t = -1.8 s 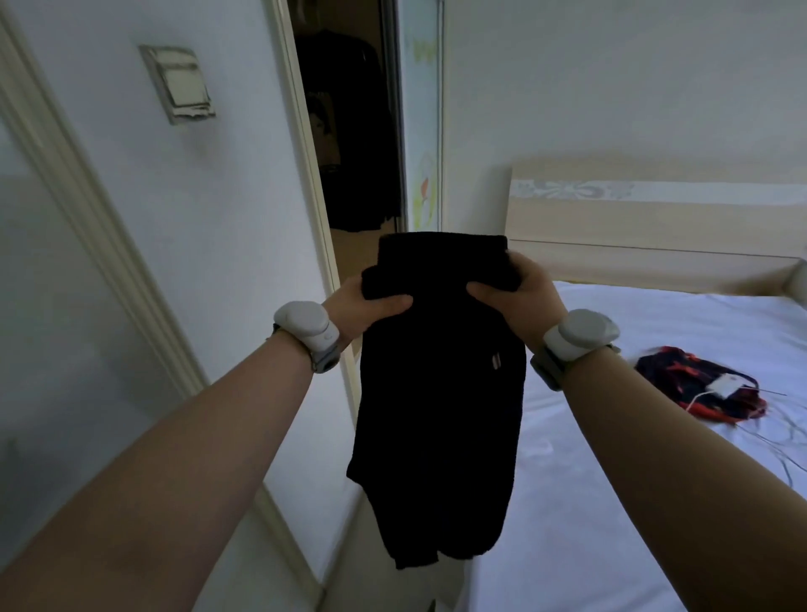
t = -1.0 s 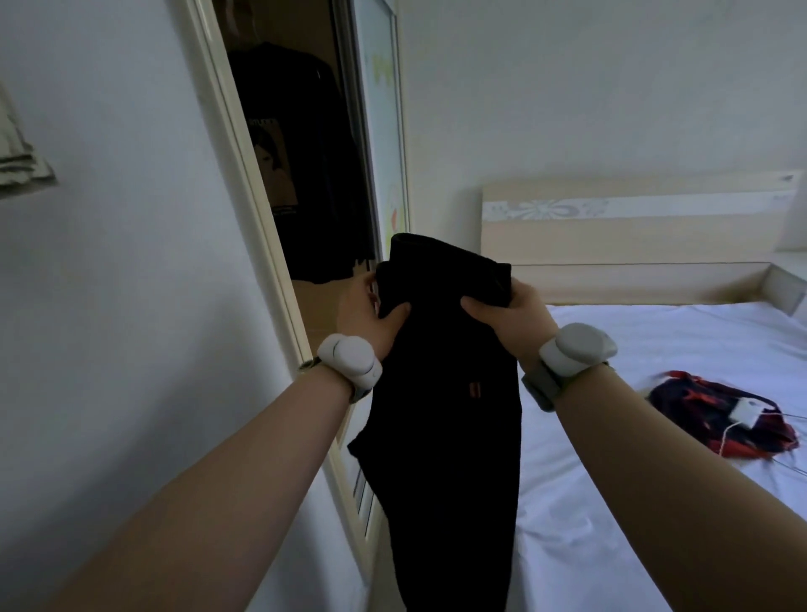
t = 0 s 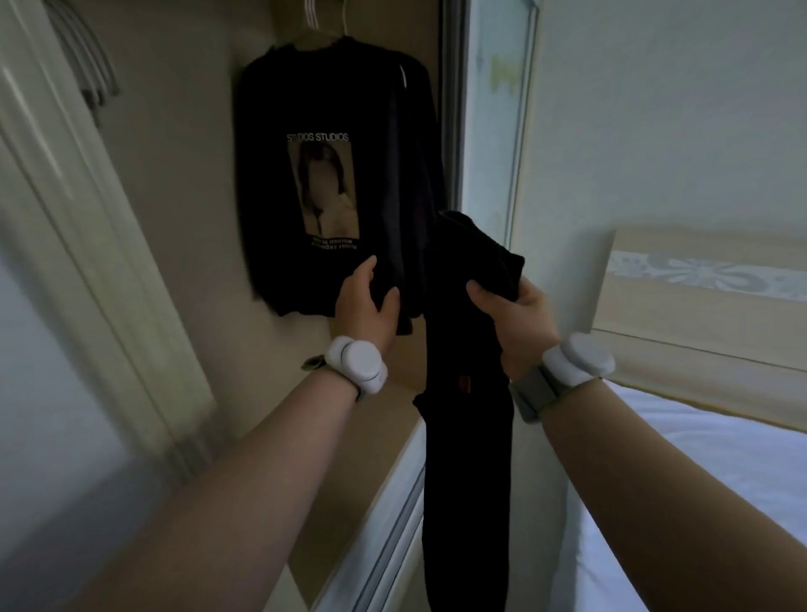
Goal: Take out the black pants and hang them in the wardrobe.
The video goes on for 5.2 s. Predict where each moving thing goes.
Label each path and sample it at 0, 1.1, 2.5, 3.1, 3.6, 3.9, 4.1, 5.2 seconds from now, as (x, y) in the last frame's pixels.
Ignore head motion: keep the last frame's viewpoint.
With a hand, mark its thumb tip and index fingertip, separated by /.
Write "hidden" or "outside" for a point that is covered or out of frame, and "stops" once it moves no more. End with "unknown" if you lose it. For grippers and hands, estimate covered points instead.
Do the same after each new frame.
black pants: (467, 410) (334, 238) (276, 222) (309, 221) (323, 231) (329, 250) (339, 279) (326, 338)
white clothes hanger: hidden hidden outside (191, 23) (237, 81) (258, 207) (276, 227) (280, 240)
left hand: (393, 286)/(372, 255) (228, 161)/(195, 119) outside (155, 6)/(131, 21) (211, 88)/(190, 93) (245, 230)/(231, 241) (280, 261)/(273, 265) (246, 291)/(245, 291)
right hand: (463, 285)/(471, 267) (300, 161)/(302, 145) (240, 144)/(230, 128) (278, 150)/(280, 136) (289, 148)/(288, 136) (308, 151)/(302, 146) (303, 182)/(287, 188) (328, 282)/(304, 299)

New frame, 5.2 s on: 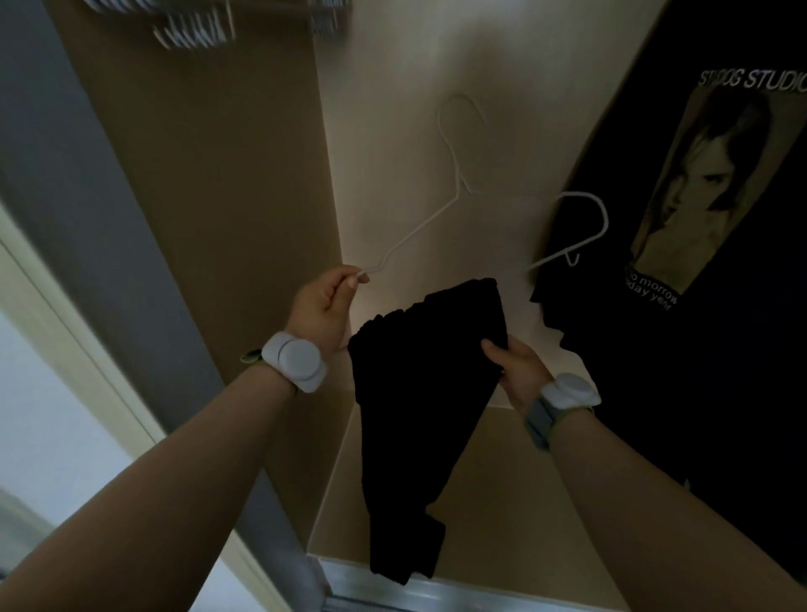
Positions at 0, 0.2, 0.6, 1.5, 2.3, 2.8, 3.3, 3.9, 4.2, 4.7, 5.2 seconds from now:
black pants: (422, 397) (425, 419) (478, 418) (464, 405) (459, 415) (466, 427) (456, 435) (482, 451) (464, 466) (469, 428) (453, 452)
white clothes hanger: (464, 240) (477, 278) (461, 256) (488, 234) (505, 262) (473, 286) (467, 265) (433, 281) (478, 324) (463, 315) (487, 325)
left hand: (352, 277)/(364, 277) (356, 291)/(367, 294) (335, 278)/(324, 310) (419, 358)/(416, 361) (416, 297)/(405, 300) (467, 265)/(486, 269) (461, 236)/(481, 238) (430, 258)/(444, 256) (483, 305)/(500, 311) (462, 333)/(476, 342) (492, 289)/(507, 285)
right hand: (477, 336)/(470, 332) (480, 304)/(466, 308) (511, 311)/(512, 319) (526, 229)/(534, 260) (540, 251)/(544, 273) (504, 281)/(507, 286) (509, 377)/(521, 368) (532, 326)/(553, 312) (513, 288)/(487, 297) (482, 272)/(467, 277) (465, 427)/(470, 394)

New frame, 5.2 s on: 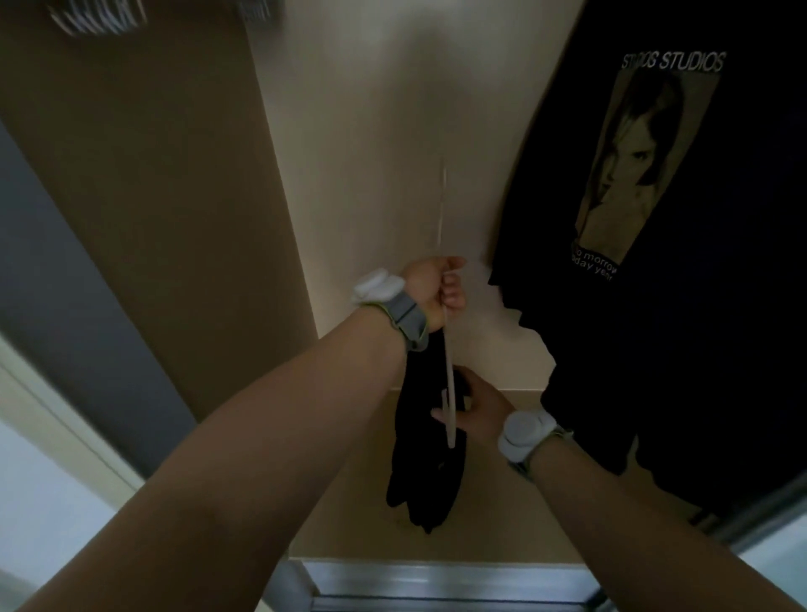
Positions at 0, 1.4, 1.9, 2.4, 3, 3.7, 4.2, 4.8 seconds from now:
black pants: (422, 435) (565, 135) (583, 130) (574, 142) (574, 142) (572, 151) (568, 149) (550, 154)
white clothes hanger: (445, 309) outside outside outside stops
left hand: (447, 273)/(461, 269) outside outside (547, 5)/(537, 14) outside outside outside outside/(519, 23)
right hand: (432, 410)/(435, 378) outside outside outside outside outside outside outside

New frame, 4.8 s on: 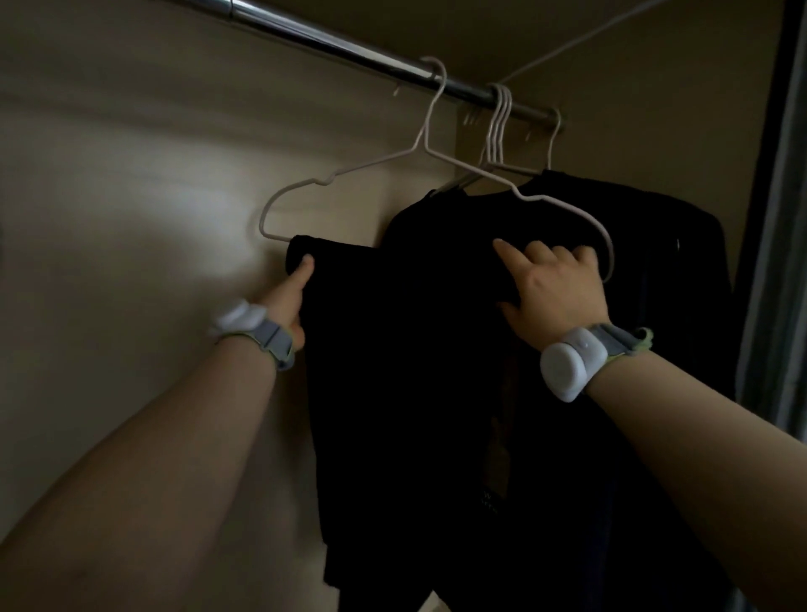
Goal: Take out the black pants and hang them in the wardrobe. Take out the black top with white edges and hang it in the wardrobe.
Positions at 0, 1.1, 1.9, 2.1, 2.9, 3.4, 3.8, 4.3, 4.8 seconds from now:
black pants: (401, 404) (400, 409) (409, 385) (417, 381) hidden hidden hidden hidden hidden
left hand: (317, 263)/(333, 279) (326, 333)/(339, 340) (350, 513)/(332, 485) (348, 544)/(316, 504) unknown
right hand: (497, 288)/(497, 227) (513, 308)/(495, 301) (436, 525)/(452, 491) (422, 568)/(461, 494) unknown

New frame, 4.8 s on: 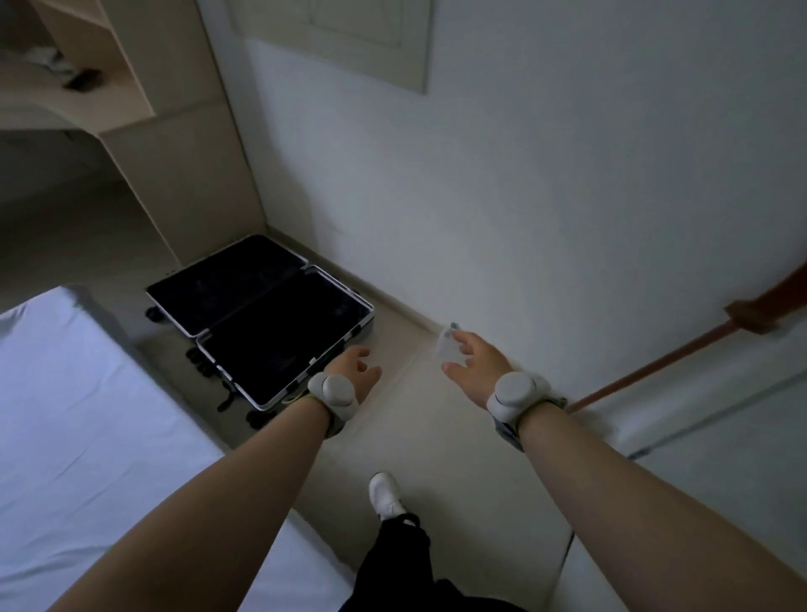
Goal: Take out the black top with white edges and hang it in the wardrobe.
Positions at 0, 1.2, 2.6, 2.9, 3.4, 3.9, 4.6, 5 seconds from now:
black top with white edges: hidden (286, 235) (300, 328) (296, 324) (284, 321) (246, 251) (164, 186) (160, 201)
left hand: (379, 367)/(366, 350) (268, 246)/(250, 252) (288, 333)/(282, 351) (287, 323)/(284, 339) (275, 327)/(273, 332) (255, 262)/(233, 246) (111, 153)/(113, 166) (107, 158)/(99, 177)
right hand: (442, 364)/(452, 334) (316, 219)/(314, 212) (309, 317)/(319, 311) (307, 318)/(315, 317) (297, 311)/(295, 309) (244, 246)/(244, 249) (198, 180)/(152, 155) (152, 152)/(141, 144)

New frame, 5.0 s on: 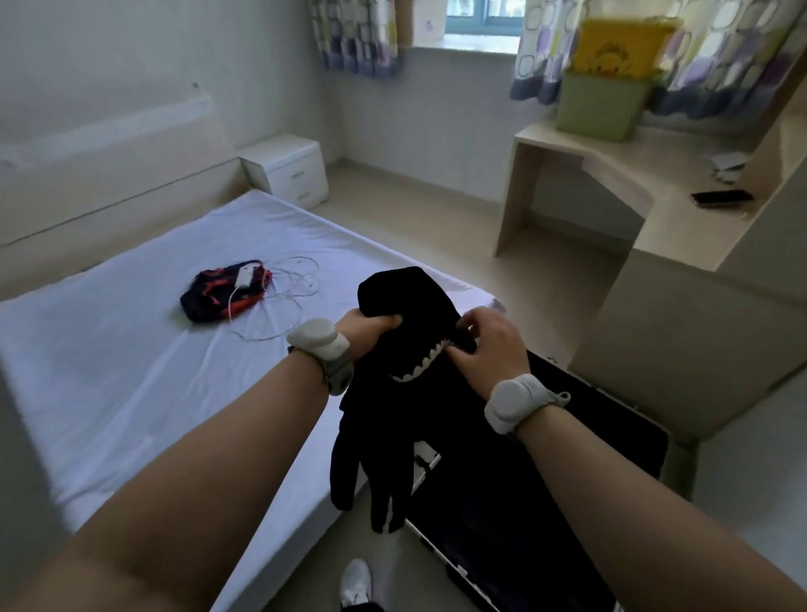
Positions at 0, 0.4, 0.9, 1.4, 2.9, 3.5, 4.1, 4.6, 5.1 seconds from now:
black top with white edges: (397, 379) (235, 484) outside outside outside outside outside outside outside
left hand: (399, 319)/(393, 320) (181, 387)/(186, 401) outside outside outside outside outside outside unknown
right hand: (448, 345)/(452, 331) (253, 448)/(236, 401) outside outside outside outside outside outside unknown

